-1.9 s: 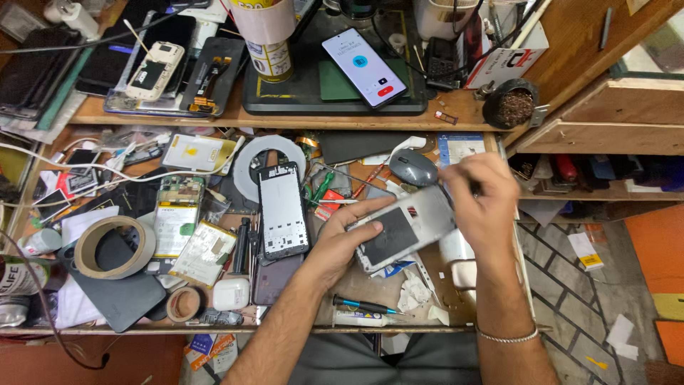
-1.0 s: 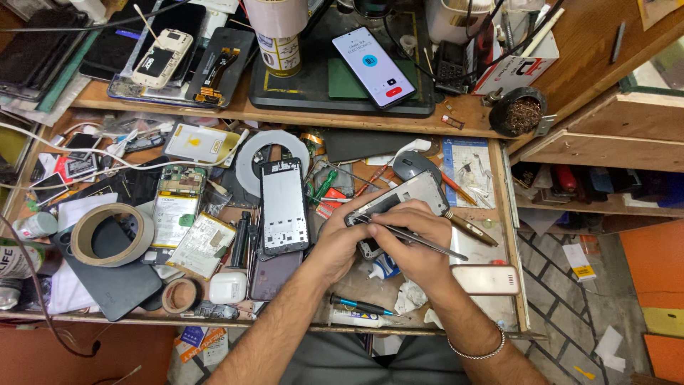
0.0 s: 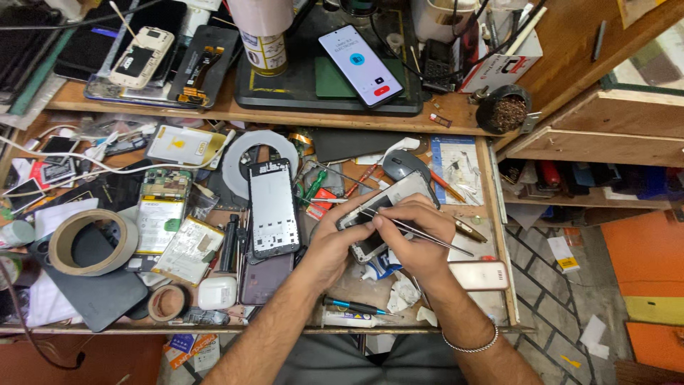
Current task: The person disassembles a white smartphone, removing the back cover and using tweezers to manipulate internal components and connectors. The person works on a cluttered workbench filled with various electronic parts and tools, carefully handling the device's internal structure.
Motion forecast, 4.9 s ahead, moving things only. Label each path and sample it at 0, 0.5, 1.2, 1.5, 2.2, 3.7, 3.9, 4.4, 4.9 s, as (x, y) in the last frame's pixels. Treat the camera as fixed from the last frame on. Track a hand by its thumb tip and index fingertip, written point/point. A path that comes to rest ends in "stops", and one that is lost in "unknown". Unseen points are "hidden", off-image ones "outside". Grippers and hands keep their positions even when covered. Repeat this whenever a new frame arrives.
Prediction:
white smartphone frame with black patch: (386, 214) (386, 214) (384, 214) (382, 215) (381, 214) (380, 215) (382, 221) (386, 224) (387, 240)
metal tweezers: (420, 232) (417, 232) (415, 233) (413, 232) (411, 233) (447, 221) (448, 210) (453, 216) (461, 212)
left hand: (371, 229)/(378, 195) (368, 226)/(378, 194) (368, 225)/(376, 195) (365, 223)/(373, 196) (362, 222)/(372, 194) (364, 213)/(365, 194) (361, 213)/(366, 201) (359, 210)/(368, 210) (350, 201)/(385, 215)
right hand: (377, 218)/(383, 210) (375, 218)/(381, 210) (373, 219)/(379, 210) (372, 218)/(377, 210) (371, 218)/(376, 209) (420, 194)/(421, 176) (418, 187)/(426, 171) (413, 196)/(431, 187) (417, 198)/(434, 180)

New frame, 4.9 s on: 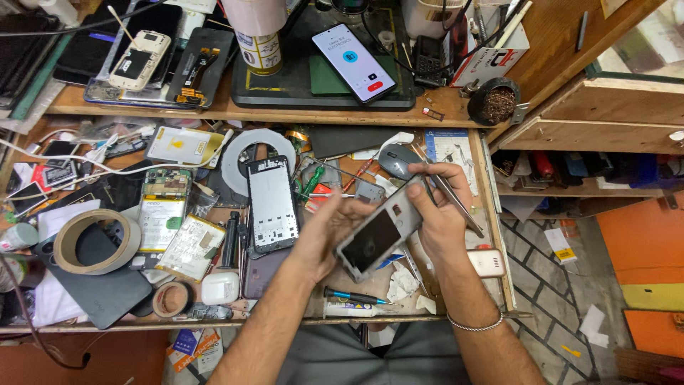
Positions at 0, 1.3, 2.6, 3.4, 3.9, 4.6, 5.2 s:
white smartphone frame with black patch: (382, 230) (354, 241) (364, 243) (358, 250) (357, 251) (356, 254) (358, 232)
metal tweezers: (453, 200) (420, 218) (430, 208) (429, 215) (428, 213) (424, 211) (427, 239)
left hand: (344, 193)/(380, 206) (345, 193)/(382, 196) (354, 195)/(378, 182) (359, 206)/(379, 181) (359, 207)/(381, 184) (358, 207)/(379, 186) (336, 177)/(374, 174)
right hand: (410, 188)/(426, 170) (386, 202)/(387, 189) (395, 202)/(396, 183) (386, 207)/(390, 198) (388, 206)/(392, 195) (390, 204)/(394, 193) (388, 215)/(396, 206)

